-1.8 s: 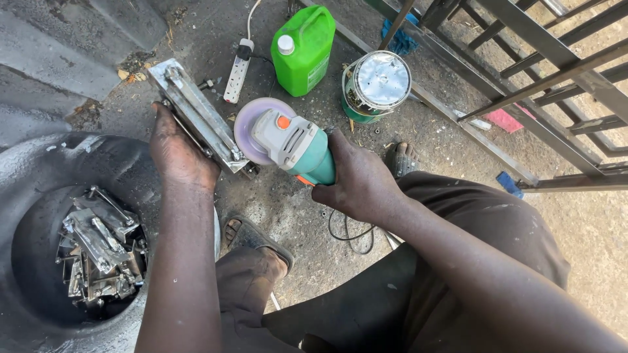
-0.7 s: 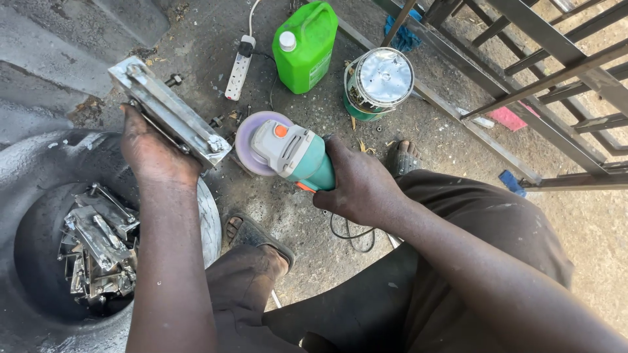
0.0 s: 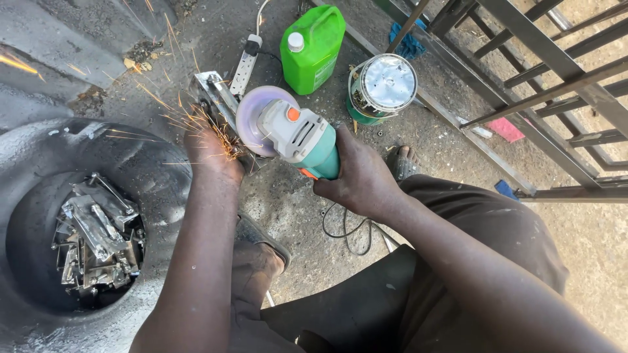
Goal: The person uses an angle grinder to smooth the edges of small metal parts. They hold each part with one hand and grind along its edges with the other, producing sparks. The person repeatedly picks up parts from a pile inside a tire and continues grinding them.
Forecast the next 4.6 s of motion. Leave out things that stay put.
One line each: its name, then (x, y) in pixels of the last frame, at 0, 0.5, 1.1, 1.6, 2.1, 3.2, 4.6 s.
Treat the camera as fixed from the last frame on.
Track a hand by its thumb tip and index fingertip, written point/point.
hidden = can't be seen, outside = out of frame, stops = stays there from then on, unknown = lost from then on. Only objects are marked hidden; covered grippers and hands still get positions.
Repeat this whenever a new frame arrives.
teal angle grinder: (316, 147) (315, 149) (312, 153) (313, 150) (311, 155) (314, 156) (317, 160)
steel bracket with welded rod: (222, 110) (204, 124) (208, 122) (202, 121) (207, 119) (209, 118) (188, 113)
left hand: (194, 102)/(216, 93) (164, 110)/(189, 105) (170, 103)/(187, 103) (171, 99)/(192, 95) (173, 97)/(193, 95) (168, 101)/(180, 103) (176, 85)/(171, 100)
right hand: (319, 185)/(328, 143) (319, 187)/(329, 147) (318, 188)/(325, 148) (314, 187)/(323, 145) (314, 190)/(324, 150) (319, 190)/(330, 149) (314, 196)/(327, 156)

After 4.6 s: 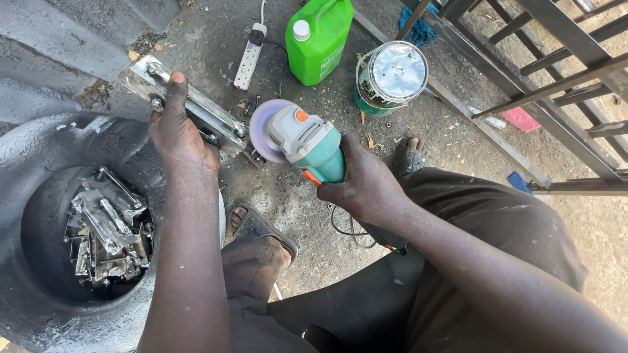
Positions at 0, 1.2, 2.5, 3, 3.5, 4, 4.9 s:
teal angle grinder: (322, 154) (325, 153) (327, 146) (326, 144) (327, 145) (325, 147) (329, 168)
steel bracket with welded rod: (190, 106) (204, 100) (214, 98) (213, 100) (211, 100) (213, 101) (93, 249)
left hand: (176, 77)/(173, 93) (176, 72)/(185, 82) (203, 71)/(213, 85) (204, 69)/(213, 84) (199, 68)/(207, 84) (195, 69)/(203, 87) outside
right hand: (319, 191)/(333, 149) (323, 189)/(335, 148) (325, 184)/(341, 145) (327, 182)/(339, 142) (326, 182)/(343, 145) (328, 182)/(341, 143) (305, 150)/(311, 141)

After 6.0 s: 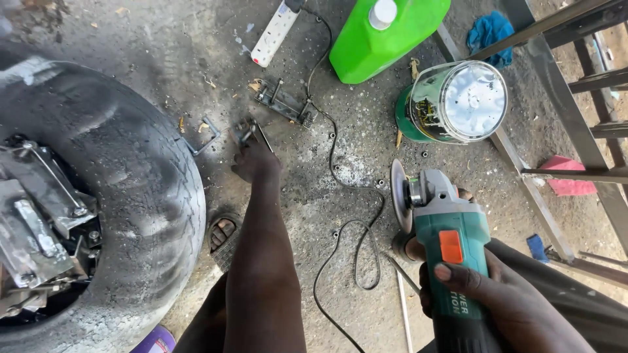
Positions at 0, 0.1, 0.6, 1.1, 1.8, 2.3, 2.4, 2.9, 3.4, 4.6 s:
teal angle grinder: (449, 257) (449, 251) (433, 213) (434, 210) (400, 191) (398, 195) (399, 197) (395, 199) (394, 197) (400, 196)
steel bracket with welded rod: (254, 137) (262, 146) (298, 116) (289, 135) (338, 170) (329, 173) (328, 167) (322, 171) (324, 176) (328, 168)
left hand: (258, 148)/(254, 147) (260, 151)/(261, 155) (294, 130)/(291, 121) (262, 106)/(276, 116) (321, 140)/(333, 152) (319, 149)/(324, 157) (316, 145)/(324, 154) (311, 145)/(320, 156) (322, 141)/(324, 156) (323, 134)/(334, 151)
right hand: (421, 258)/(409, 236) (426, 255)/(417, 233) (411, 205)/(416, 204) (414, 195)/(420, 192) (385, 201)/(401, 174) (390, 212)/(399, 179) (391, 215)/(400, 182) (385, 223)/(395, 182) (385, 223)/(391, 183) (390, 223)/(397, 183)

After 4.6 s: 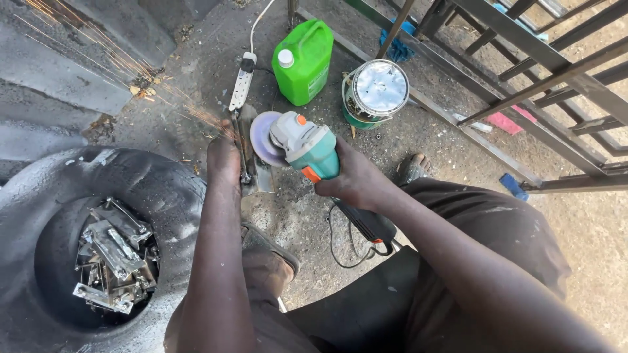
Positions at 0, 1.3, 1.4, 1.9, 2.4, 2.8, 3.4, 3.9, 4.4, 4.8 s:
teal angle grinder: (323, 163) (330, 169) (329, 174) (333, 172) (341, 169) (339, 171) (334, 173) (323, 165) (320, 151) (319, 154)
steel bracket with welded rod: (250, 152) (249, 144) (241, 139) (247, 144) (254, 153) (258, 155) (251, 151) (251, 156) (258, 159) (260, 162)
left hand: (236, 119)/(257, 134) (222, 111)/(247, 126) (215, 112)/(240, 127) (223, 113)/(244, 129) (238, 113)/(258, 130) (241, 116)/(261, 129) (228, 116)/(248, 129) (234, 134)/(245, 141) (251, 141)/(259, 143) (255, 149)/(260, 146)
right hand: (316, 190)/(320, 151) (318, 189)/(315, 160) (323, 196)/(319, 168) (325, 194)/(319, 163) (331, 190)/(324, 167) (329, 193)/(324, 168) (328, 200)/(323, 172) (319, 191)/(321, 152) (322, 186)/(334, 149) (320, 185)/(335, 149)

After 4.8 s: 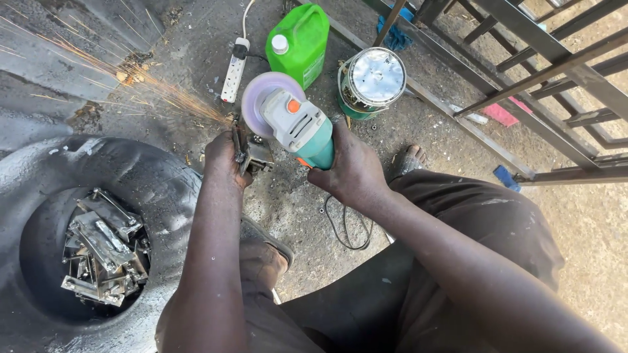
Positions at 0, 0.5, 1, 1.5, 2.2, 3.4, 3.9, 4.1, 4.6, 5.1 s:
teal angle grinder: (312, 141) (312, 144) (315, 144) (320, 144) (325, 178) (323, 148) (312, 165) (310, 167) (320, 153) (318, 158)
steel bracket with welded rod: (251, 150) (255, 157) (252, 158) (246, 131) (211, 112) (196, 108) (211, 108) stops
left hand: (245, 136)/(250, 134) (247, 131)/(254, 137) (231, 121)/(254, 136) (215, 122)/(232, 125) (172, 95)/(197, 97) (157, 90)/(174, 109) (192, 91)/(204, 116) (182, 94)/(197, 114) (190, 97)/(204, 114) (192, 92)/(207, 107)
right hand: (313, 173)/(328, 136) (314, 176)/(328, 140) (316, 176)/(327, 139) (314, 175)/(329, 135) (321, 198)/(316, 162) (317, 183)/(334, 142) (315, 200)/(328, 161) (313, 200)/(325, 160) (319, 188)/(336, 151) (316, 194)/(333, 157)

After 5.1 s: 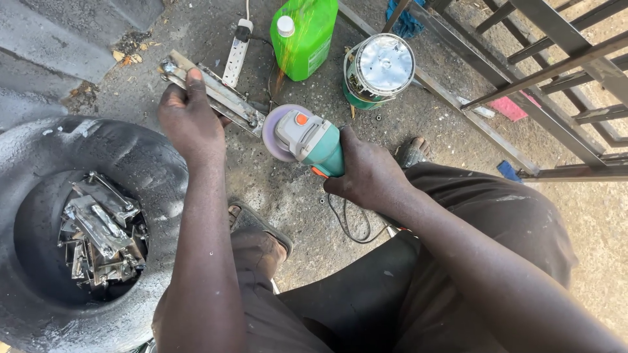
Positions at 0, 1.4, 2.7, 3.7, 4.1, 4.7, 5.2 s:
right hand: (320, 186)/(340, 147) (332, 188)/(342, 151) (333, 179)/(345, 136) stops

